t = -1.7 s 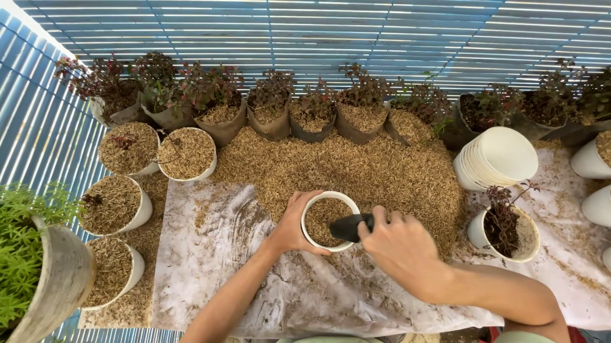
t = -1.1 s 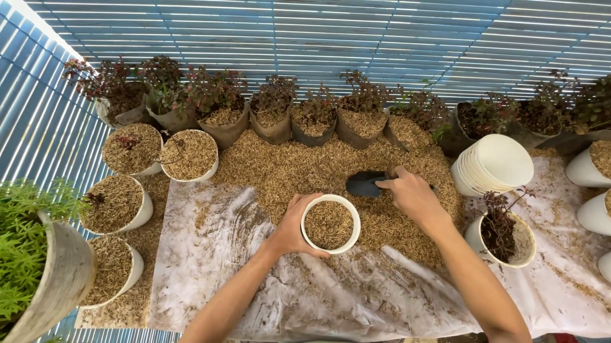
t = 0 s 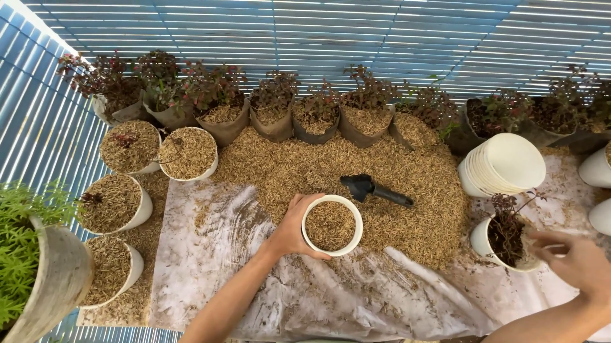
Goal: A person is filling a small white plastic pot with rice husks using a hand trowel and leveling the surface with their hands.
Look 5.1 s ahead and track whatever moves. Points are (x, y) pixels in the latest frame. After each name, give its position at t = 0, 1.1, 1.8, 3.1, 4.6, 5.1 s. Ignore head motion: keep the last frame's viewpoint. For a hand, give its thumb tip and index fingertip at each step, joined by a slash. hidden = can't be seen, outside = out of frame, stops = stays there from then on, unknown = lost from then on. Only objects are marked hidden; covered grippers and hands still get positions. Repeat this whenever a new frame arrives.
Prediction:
small reddish seedling: hidden (569, 216) (328, 199) (338, 206) (335, 221) (335, 222)
left hand: (327, 258)/(325, 196) (327, 259)/(324, 196) (347, 213)/(338, 196) (335, 214)/(333, 208) (330, 226)/(326, 223) (329, 229)/(325, 225)
right hand: (529, 249)/(524, 238) (568, 226)/(575, 217) (335, 209)/(329, 199) (342, 211)/(340, 202) (344, 230)/(338, 226) (342, 231)/(336, 225)

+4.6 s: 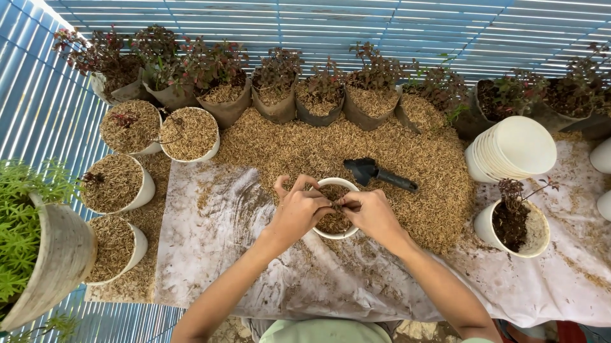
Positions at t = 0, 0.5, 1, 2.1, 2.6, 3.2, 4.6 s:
black hand trowel: (374, 172) (374, 172) (372, 173) (354, 158) (430, 177) (373, 175) (397, 205)
right hand: (344, 214)/(339, 211) (343, 215)/(337, 209) (379, 186)/(376, 169) (370, 170)/(371, 165) (448, 184)/(459, 197) (379, 179)/(387, 188) (418, 210)/(443, 224)

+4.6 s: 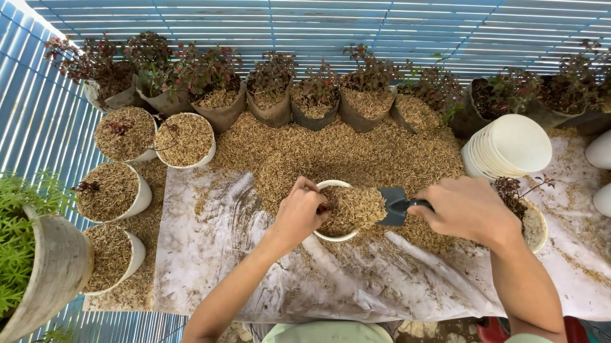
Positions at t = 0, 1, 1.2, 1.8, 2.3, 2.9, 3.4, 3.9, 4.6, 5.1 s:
black hand trowel: (394, 206) (387, 190) (387, 205) (373, 223) (431, 203) (366, 178) (351, 165) (410, 203) (389, 225) (380, 217)
left hand: (327, 218)/(325, 204) (327, 215)/(330, 192) (326, 215)/(327, 198) (331, 217)/(325, 198) (334, 213)/(325, 203) (326, 225)/(314, 208) (317, 220)/(309, 217) (310, 202)/(313, 201) (336, 238)/(329, 190) (346, 242)/(331, 194)
right hand: (415, 210)/(440, 223) (410, 200)/(420, 195) (407, 216)/(422, 213) (386, 227)/(418, 236) (444, 208)/(477, 211) (370, 188)/(379, 197) (360, 170)/(362, 175) (428, 210)/(425, 203) (411, 225)/(442, 234) (402, 222)/(419, 225)

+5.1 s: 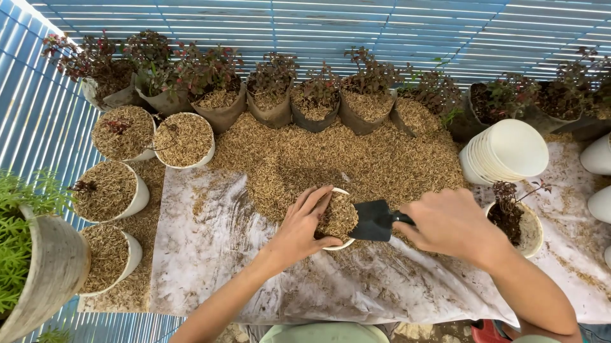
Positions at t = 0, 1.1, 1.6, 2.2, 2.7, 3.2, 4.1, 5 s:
black hand trowel: (380, 220) (388, 215) (380, 206) (378, 201) (386, 189) (431, 181) (341, 173) (400, 189)
left hand: (345, 245)/(331, 197) (343, 233)/(332, 195) (342, 235)/(338, 199) (341, 236)/(336, 197) (353, 245)/(317, 195) (322, 252)/(325, 183) (346, 245)/(321, 184) (335, 218)/(333, 197)
right hand: (402, 225)/(419, 228) (403, 220)/(432, 221) (400, 209)/(418, 210) (396, 200)/(415, 208) (411, 190)/(419, 189) (449, 186)/(464, 188) (337, 184)/(340, 178) (419, 192)/(420, 190)

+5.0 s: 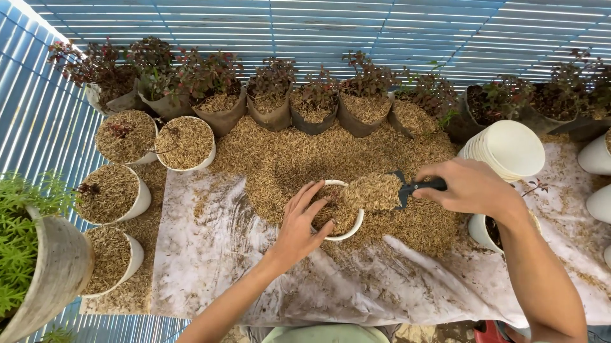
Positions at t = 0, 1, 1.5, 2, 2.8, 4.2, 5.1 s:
black hand trowel: (398, 191) (391, 197) (400, 181) (372, 180) (368, 180) (375, 148) (388, 219)
left hand: (334, 219)/(332, 199) (322, 219)/(322, 204) (354, 242)/(316, 185) (353, 243)/(313, 181) (338, 245)/(315, 178) (345, 242)/(320, 178) (346, 224)/(333, 181)
right hand: (416, 193)/(418, 191) (413, 206)/(422, 198) (430, 187)/(430, 178) (403, 189)/(387, 183) (391, 190)/(381, 179) (385, 176)/(378, 158) (353, 218)/(348, 221)

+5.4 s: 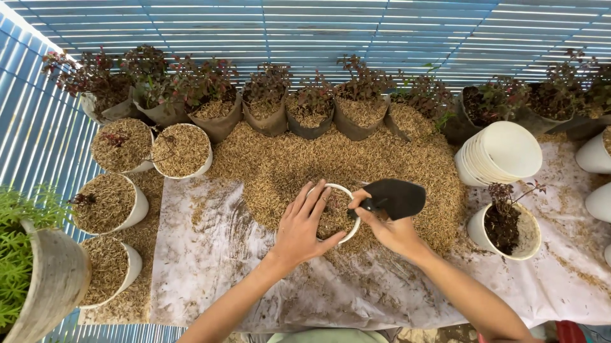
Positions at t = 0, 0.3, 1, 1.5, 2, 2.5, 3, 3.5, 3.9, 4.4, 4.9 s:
black hand trowel: (385, 201) (376, 179) (361, 170) (388, 200) (391, 232) (394, 230) (384, 237) (374, 248) (351, 249) (396, 234) (383, 184)
left hand: (347, 233)/(331, 188) (348, 235)/(330, 190) (349, 243)/(321, 183) (343, 253)/(325, 184) (347, 242)/(317, 188) (346, 245)/(306, 202) (336, 253)/(334, 179) (353, 242)/(313, 182) (348, 247)/(313, 187) (354, 242)/(321, 189) (354, 242)/(323, 191)
right hand: (354, 204)/(350, 202) (350, 189)/(344, 186) (337, 185)/(327, 173) (359, 206)/(355, 193) (356, 229)/(350, 229) (359, 230)/(355, 228) (358, 235)/(349, 222) (350, 245)/(344, 220) (332, 246)/(323, 229) (365, 233)/(356, 223) (360, 193)/(351, 183)

